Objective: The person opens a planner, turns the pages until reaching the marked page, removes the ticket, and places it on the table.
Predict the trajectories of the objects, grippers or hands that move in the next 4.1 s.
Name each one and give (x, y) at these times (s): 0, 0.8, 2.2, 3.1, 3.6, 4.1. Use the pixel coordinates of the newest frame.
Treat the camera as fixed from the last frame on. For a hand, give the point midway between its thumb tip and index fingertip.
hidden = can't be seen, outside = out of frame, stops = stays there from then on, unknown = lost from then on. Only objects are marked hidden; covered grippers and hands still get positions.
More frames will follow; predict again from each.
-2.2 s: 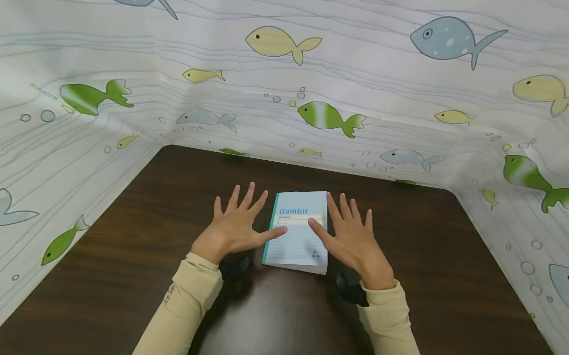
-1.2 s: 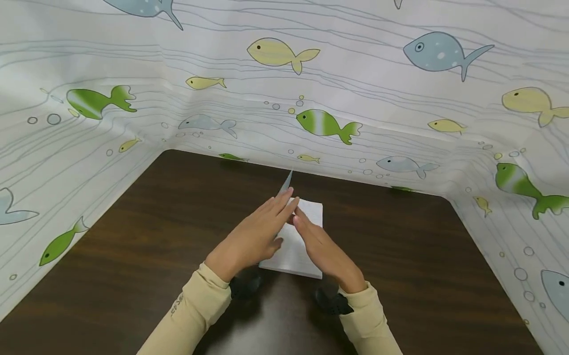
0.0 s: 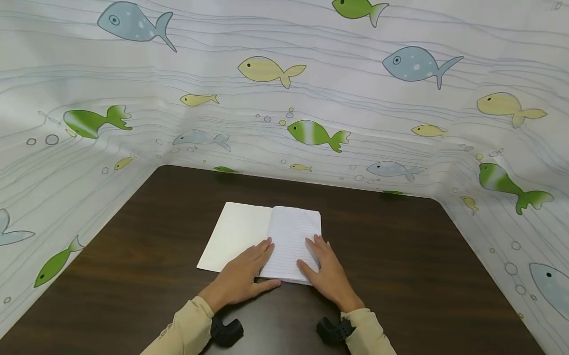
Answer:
left hand: (270, 263) (267, 260) (269, 263) (267, 262) (261, 256) (259, 246)

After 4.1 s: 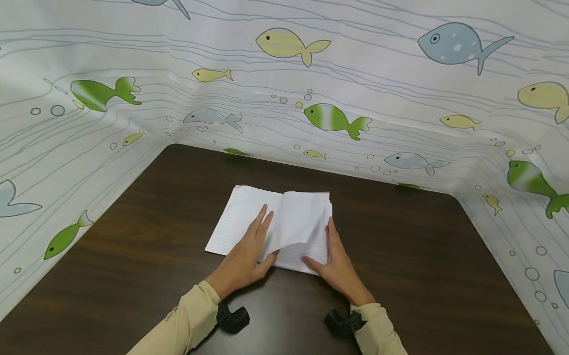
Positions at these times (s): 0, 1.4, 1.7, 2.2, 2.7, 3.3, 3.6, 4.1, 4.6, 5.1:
yellow paper ticket: hidden hidden hidden hidden hidden hidden hidden (298, 261) (298, 261) (304, 242)
left hand: (269, 233) (275, 246) (275, 243) (271, 240) (259, 225) (276, 247) (278, 249) (273, 237) unknown
right hand: (313, 238) (314, 238) (309, 239) (328, 231) (323, 236) (323, 234) (317, 237) (328, 231) (324, 233) (319, 235)

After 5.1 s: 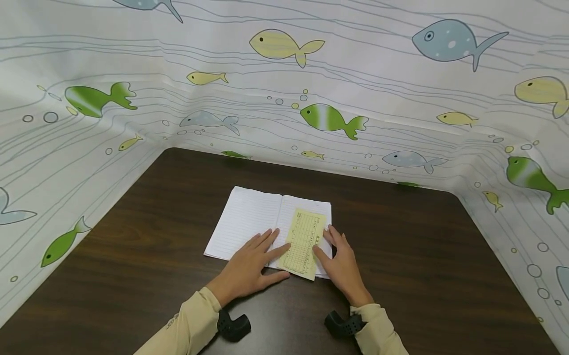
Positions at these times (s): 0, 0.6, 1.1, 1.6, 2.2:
yellow paper ticket: (302, 244) (365, 240) (369, 245) stops
right hand: (318, 236) (384, 227) (385, 219) (294, 247) (308, 242)

